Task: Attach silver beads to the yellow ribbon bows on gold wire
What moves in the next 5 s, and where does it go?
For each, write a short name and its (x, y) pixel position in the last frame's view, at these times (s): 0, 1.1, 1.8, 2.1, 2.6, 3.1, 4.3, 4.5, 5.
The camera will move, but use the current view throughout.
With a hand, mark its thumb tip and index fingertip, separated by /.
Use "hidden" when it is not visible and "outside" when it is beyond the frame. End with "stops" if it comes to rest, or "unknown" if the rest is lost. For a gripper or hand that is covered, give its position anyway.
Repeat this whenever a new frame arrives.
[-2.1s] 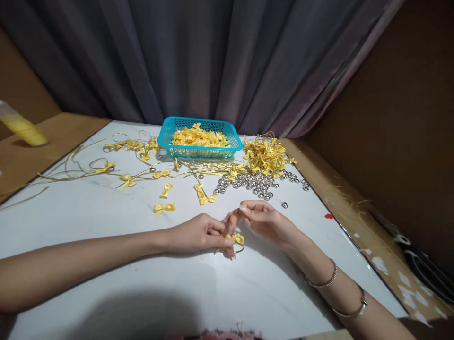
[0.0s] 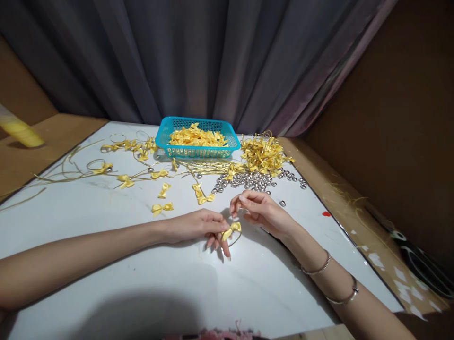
yellow ribbon bow with gold wire loop: (233, 230) (220, 238) (223, 236) (218, 236) (217, 236) (220, 242) (210, 237) (211, 234) (212, 223)
black thread snips: hidden (274, 227) (249, 247) (239, 244) (236, 244) (236, 244) (268, 248) (275, 249) (275, 249)
left hand: (235, 227)/(227, 238) (229, 218)/(232, 233) (230, 223)/(237, 224) (230, 222)/(238, 224) (229, 222)/(237, 224) (229, 222)/(237, 224) (216, 231)/(213, 229) (219, 227)/(215, 221) (210, 228)/(222, 220)
right hand: (238, 199)/(240, 209) (284, 239)/(276, 233) (241, 243)/(240, 255) (233, 241)/(237, 259) (231, 241)/(230, 255) (231, 240)/(228, 254) (231, 228)/(228, 228) (227, 225)/(231, 221) (234, 209)/(239, 210)

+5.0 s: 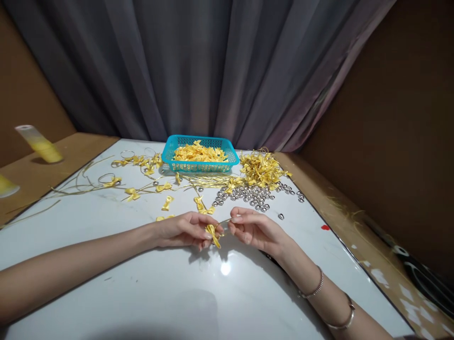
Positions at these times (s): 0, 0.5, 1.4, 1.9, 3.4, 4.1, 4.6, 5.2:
yellow ribbon bow with gold wire loop: (213, 234) (212, 226) (212, 222) (212, 218) hidden hidden hidden hidden
left hand: (210, 239)/(222, 232) (213, 228)/(219, 211) (211, 229)/(221, 208) (208, 221)/(220, 206) (212, 238)/(199, 242) (214, 320)/(250, 268) (215, 314)/(247, 259) (224, 279)/(234, 244)
right hand: (233, 220)/(237, 222) (233, 222)/(228, 217) (237, 221)/(227, 218) (239, 218)/(230, 218) (238, 182)/(246, 193) (201, 226)/(201, 218) (206, 224)/(201, 225) (202, 201)/(205, 206)

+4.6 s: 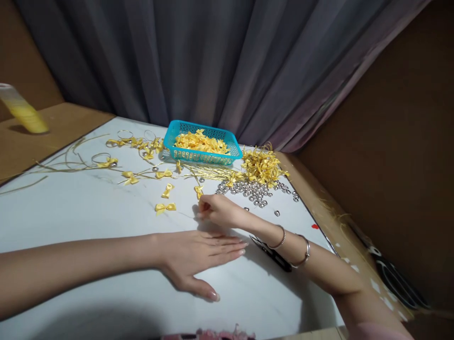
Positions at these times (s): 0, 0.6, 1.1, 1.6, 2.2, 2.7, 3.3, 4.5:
needle with thin yellow thread: hidden hidden (254, 164) (216, 221) (222, 213) (227, 214) (232, 214) (227, 219)
left hand: (217, 300)/(250, 251) (225, 269)/(235, 236) (280, 202)/(273, 214) (226, 227)/(209, 245) (225, 198)/(224, 245) (235, 201)/(211, 228) (242, 214)/(235, 221) (230, 217)/(225, 226)
right hand: (207, 214)/(203, 216) (209, 192)/(212, 198) (256, 148)/(244, 148) (238, 237)/(227, 191) (235, 218)/(229, 230) (220, 232)/(215, 233) (246, 221)/(234, 225) (224, 228)/(221, 226)

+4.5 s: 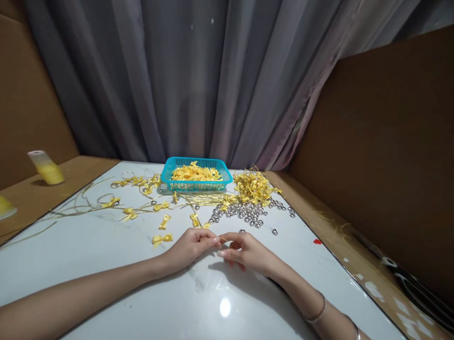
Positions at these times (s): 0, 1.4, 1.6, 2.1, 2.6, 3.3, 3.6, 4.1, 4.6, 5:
left hand: (220, 239)/(219, 250) (217, 238)/(218, 243) (218, 238)/(219, 243) (217, 238)/(217, 242) (218, 239)/(216, 243) (219, 244)/(217, 248) (219, 245)/(218, 248) (213, 245)/(217, 248) (217, 245)/(219, 247) (217, 243)/(217, 246)
right hand: (217, 252)/(215, 252) (220, 242)/(214, 250) (219, 240)/(214, 253) (223, 241)/(218, 247) (224, 239)/(220, 243) (220, 241)/(224, 245) (224, 241)/(223, 247) (223, 243)/(208, 233) (224, 243)/(219, 247) (225, 242)/(217, 231)

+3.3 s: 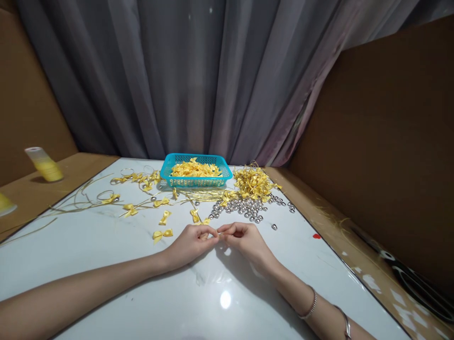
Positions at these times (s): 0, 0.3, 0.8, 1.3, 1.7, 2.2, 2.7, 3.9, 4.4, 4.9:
needle with thin yellow thread: (219, 234) (219, 235) (219, 236) (218, 236) (219, 235) (217, 233) (218, 235) (224, 234) (218, 230) (213, 225)
left hand: (220, 239)/(218, 242) (219, 239)/(219, 243) (213, 239)/(217, 242) (217, 239)/(219, 241) (218, 237)/(218, 241) (218, 236)/(213, 240) (220, 235)/(217, 240) (222, 235)/(229, 228) (225, 237)/(226, 246) (207, 228)/(209, 238)
right hand: (221, 236)/(224, 240) (224, 236)/(223, 241) (223, 237)/(208, 228) (224, 237)/(219, 242) (225, 236)/(217, 226) (222, 237)/(214, 239) (221, 235)/(216, 239) (226, 233)/(225, 242) (228, 237)/(224, 241) (218, 228)/(211, 230)

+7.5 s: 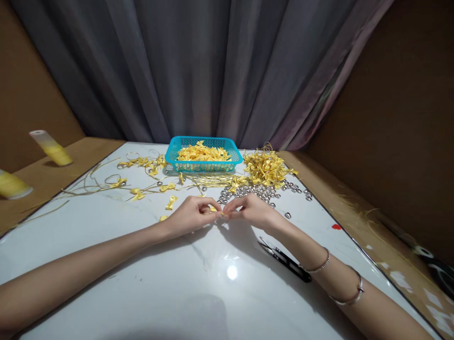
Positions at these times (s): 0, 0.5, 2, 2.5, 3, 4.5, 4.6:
needle with thin yellow thread: (223, 213) (222, 216) (224, 219) (222, 219) (217, 208) (216, 210) (214, 207)
left hand: (221, 214)/(221, 216) (223, 214)/(221, 217) (220, 217)/(223, 221) (219, 218)/(221, 219) (216, 211)/(216, 208) (219, 210)/(217, 205) (218, 207)/(213, 204)
right hand: (226, 216)/(223, 218) (226, 217)/(223, 220) (246, 224)/(236, 228) (239, 222)/(232, 228) (232, 221)/(230, 220) (209, 226)/(208, 219) (214, 227)/(219, 233)

